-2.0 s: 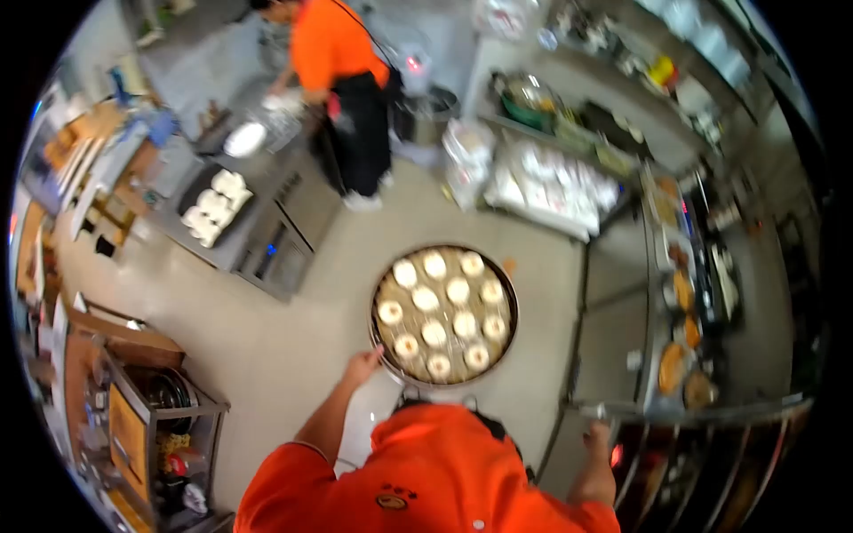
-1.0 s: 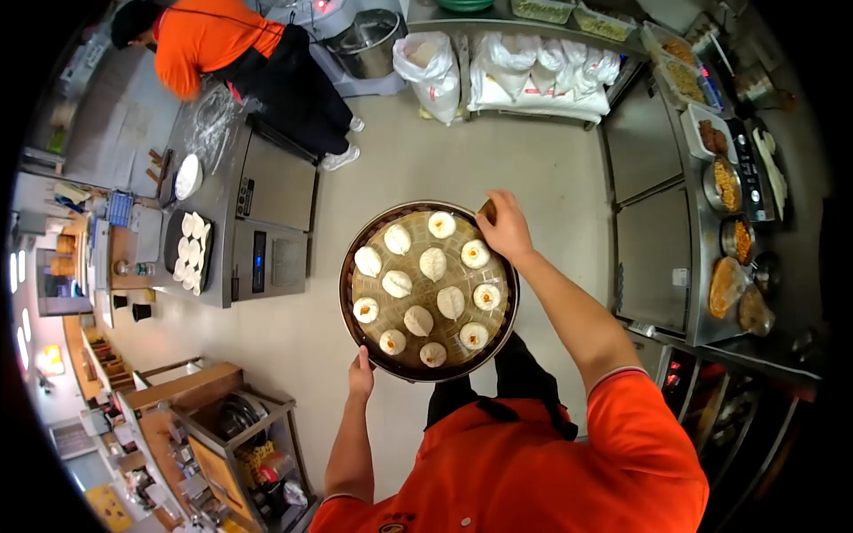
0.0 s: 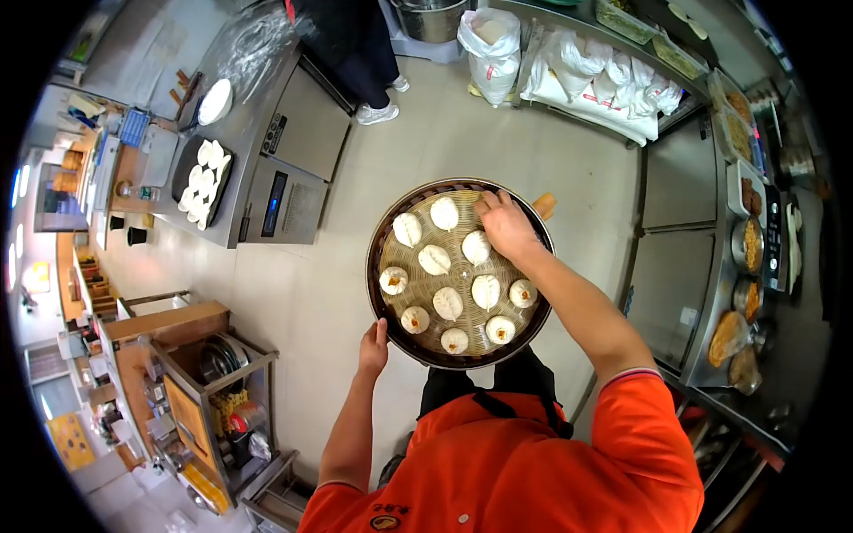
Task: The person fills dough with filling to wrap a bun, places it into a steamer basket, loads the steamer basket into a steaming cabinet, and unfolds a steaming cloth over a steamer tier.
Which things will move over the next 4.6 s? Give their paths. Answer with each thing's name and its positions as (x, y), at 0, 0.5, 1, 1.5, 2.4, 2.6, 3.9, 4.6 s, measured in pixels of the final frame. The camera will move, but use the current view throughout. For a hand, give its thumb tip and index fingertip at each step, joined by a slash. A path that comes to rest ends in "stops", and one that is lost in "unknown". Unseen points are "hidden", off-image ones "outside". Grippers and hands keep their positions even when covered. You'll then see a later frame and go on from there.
bamboo steamer basket of buns with tan liner: (461, 273) (459, 272) (463, 273) (465, 277) (526, 382) (524, 397) (496, 393) (491, 419)
left hand: (381, 320)/(385, 327) (379, 319)/(385, 333) (383, 319)/(386, 323) (373, 319)/(377, 328) (402, 309)/(400, 311) (405, 304)/(396, 306) (342, 340)/(342, 330) (359, 325)/(367, 312)
right hand: (493, 220)/(484, 205) (485, 216)/(476, 202) (548, 198)/(560, 189) (536, 210)/(543, 198) (643, 412)/(657, 398) (632, 445)/(646, 433) (642, 440)/(651, 421) (618, 476)/(630, 461)

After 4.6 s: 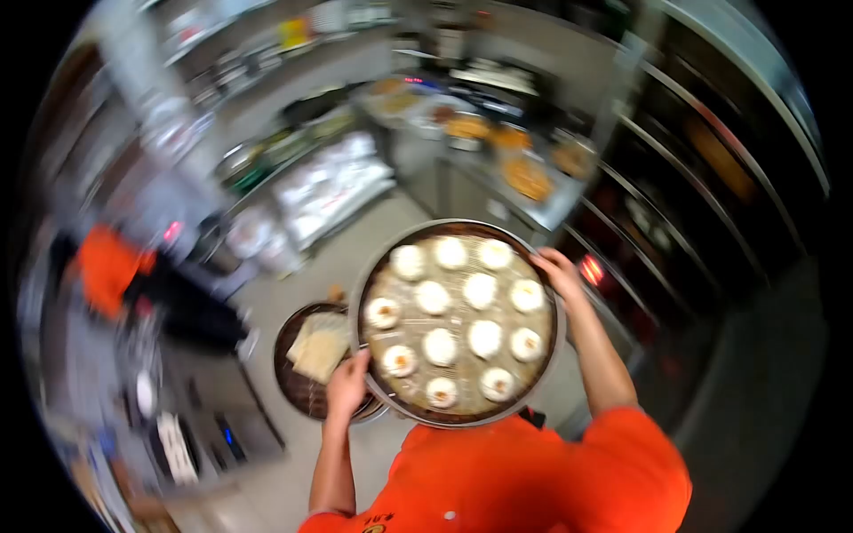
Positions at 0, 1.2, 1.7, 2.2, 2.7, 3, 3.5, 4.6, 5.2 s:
bamboo steamer basket of buns with tan liner: (457, 322) (292, 367) (277, 368) (282, 363) (286, 351) stops
bamboo steamer basket of buns with grey liner: (645, 224) (645, 224) (645, 224) (645, 224) (645, 224) (645, 224) (642, 216) (645, 252) (621, 286)
left hand: (362, 353)/(365, 363) (240, 399)/(252, 414) (238, 407)/(251, 416) (242, 405)/(254, 417) (297, 380)/(299, 380) (376, 376)/(377, 371) (423, 389)/(424, 387) (579, 268)/(568, 266) (528, 306)/(513, 299)
right hand: (535, 257)/(537, 252) (346, 300)/(352, 295) (304, 307)/(312, 301) (307, 303)/(315, 301) (532, 351)/(533, 353) (603, 319)/(614, 322) (635, 287)/(635, 283) (585, 356)/(593, 356) (552, 414)/(559, 409)

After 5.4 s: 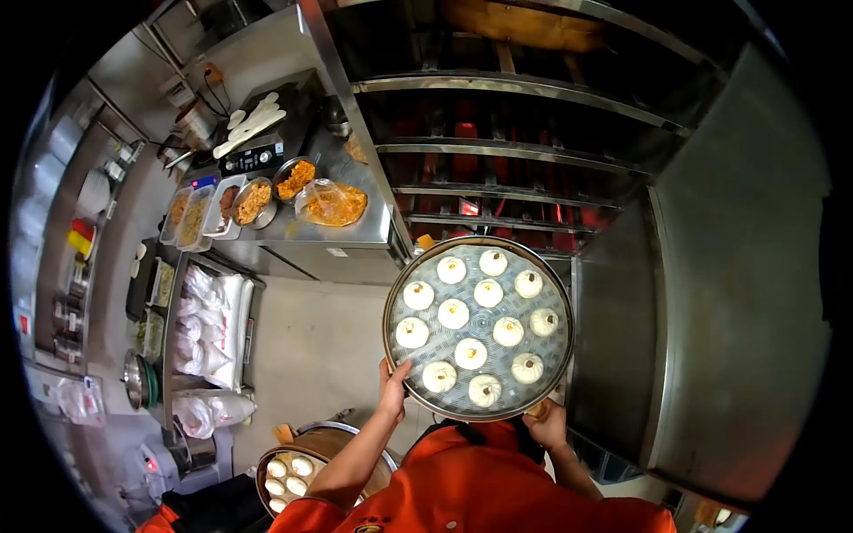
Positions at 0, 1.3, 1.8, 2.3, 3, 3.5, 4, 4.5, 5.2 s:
bamboo steamer basket of buns with tan liner: (296, 482) (296, 482) (296, 482) (296, 482) (304, 506) (292, 506) (294, 508) (295, 508) (300, 489)
bamboo steamer basket of buns with grey liner: (478, 328) (504, 139) (465, 109) hidden hidden hidden hidden hidden hidden
left hand: (409, 360)/(397, 354) (410, 243)/(400, 224) (385, 457)/(382, 456) unknown
right hand: (527, 412)/(531, 399) (582, 256)/(586, 252) (569, 131)/(578, 132) unknown

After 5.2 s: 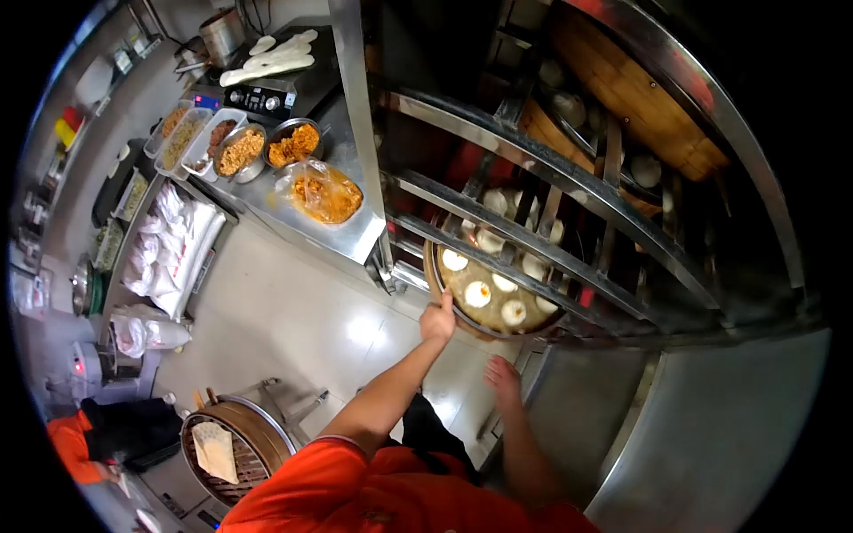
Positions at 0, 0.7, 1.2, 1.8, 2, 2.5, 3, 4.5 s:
bamboo steamer basket of buns with tan liner: (498, 273) (509, 210) (509, 210) (509, 210) (509, 210) (509, 210) (509, 210) hidden
stainless steel steaming cabinet door: (706, 433) (706, 433) (631, 483) (485, 529) outside outside outside hidden
left hand: (449, 288)/(440, 309) (332, 443)/(326, 446) (313, 494)/(314, 495) (234, 514)/(231, 510) (236, 521)/(237, 517) outside unknown
right hand: (505, 362)/(497, 357) (541, 277)/(537, 273) (515, 310)/(520, 306) (415, 482)/(414, 490) (390, 501)/(388, 509) (397, 497)/(395, 503) (483, 507)/(478, 508) (369, 395)/(386, 379)

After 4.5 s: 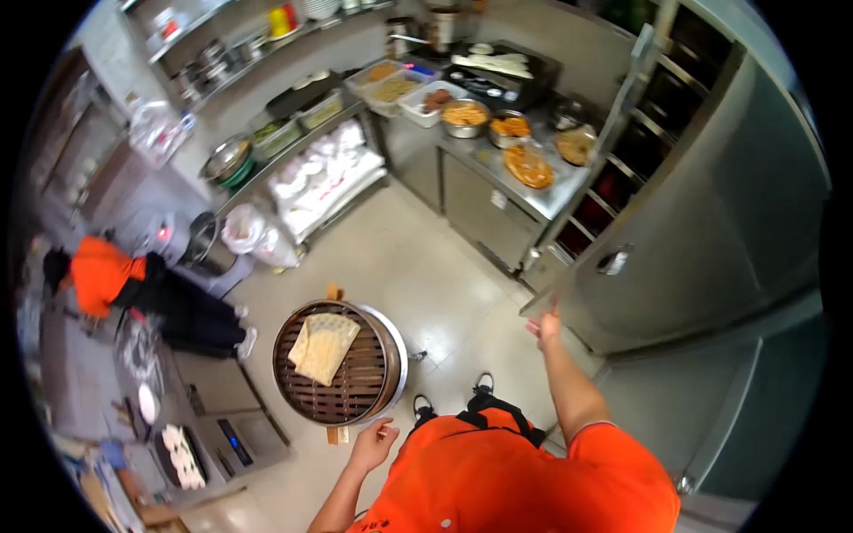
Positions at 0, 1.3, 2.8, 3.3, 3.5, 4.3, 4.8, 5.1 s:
cream steaming cloth: (324, 346) (331, 343) (264, 341) (322, 357) (324, 360) (325, 359) stops
stainless steel steaming cabinet door: (700, 227) (500, 165) stops
left hand: (397, 430)/(391, 420) (301, 349)/(286, 342) (254, 388)/(253, 372) (340, 391)/(322, 385) (364, 385)/(344, 368) (361, 383)/(359, 380) (352, 392)/(333, 388) (326, 398)/(316, 406)
right hand: (543, 309)/(553, 305) (572, 255)/(566, 260) (285, 303)/(272, 310) (411, 309)/(407, 309) (440, 297)/(438, 294) (459, 292)/(457, 291) (347, 186)/(339, 177) (324, 103)/(320, 98)

